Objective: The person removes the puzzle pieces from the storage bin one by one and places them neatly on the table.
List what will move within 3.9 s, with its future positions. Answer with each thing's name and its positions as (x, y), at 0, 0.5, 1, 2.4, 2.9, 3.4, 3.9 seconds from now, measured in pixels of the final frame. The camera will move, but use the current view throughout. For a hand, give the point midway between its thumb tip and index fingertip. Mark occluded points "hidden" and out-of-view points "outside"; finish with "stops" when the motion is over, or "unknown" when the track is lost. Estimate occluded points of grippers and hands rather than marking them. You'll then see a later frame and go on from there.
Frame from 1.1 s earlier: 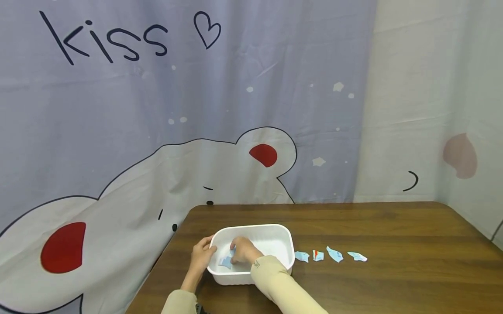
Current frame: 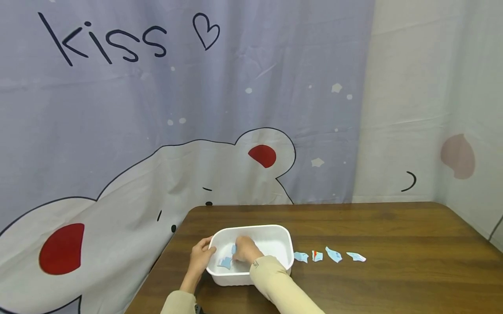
narrow light blue puzzle piece: (233, 249) (235, 246) (240, 243) (300, 219) (334, 226) (363, 234) (371, 247)
right hand: (234, 253) (235, 247) (238, 244) (299, 220) (331, 227) (359, 235) (370, 247)

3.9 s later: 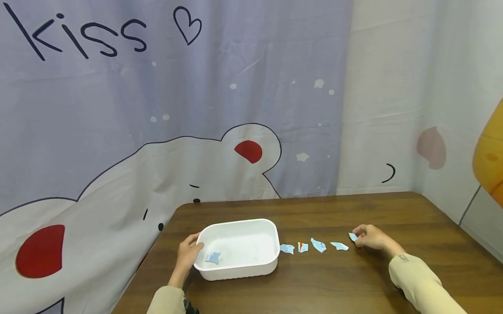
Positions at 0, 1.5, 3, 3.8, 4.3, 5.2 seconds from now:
right hand: (352, 236) (349, 232) (236, 224) (217, 244) (218, 250) (211, 259)

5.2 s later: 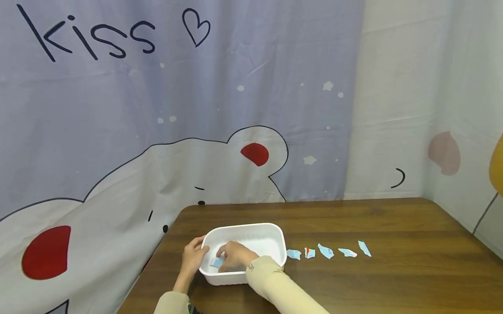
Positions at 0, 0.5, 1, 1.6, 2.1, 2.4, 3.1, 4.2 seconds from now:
light blue puzzle piece with white edge: (218, 262) (218, 261) (219, 258) (238, 238) (272, 220) (299, 215) (359, 227) (376, 246)
right hand: (216, 263) (218, 263) (218, 258) (237, 239) (272, 221) (297, 217) (356, 229) (372, 246)

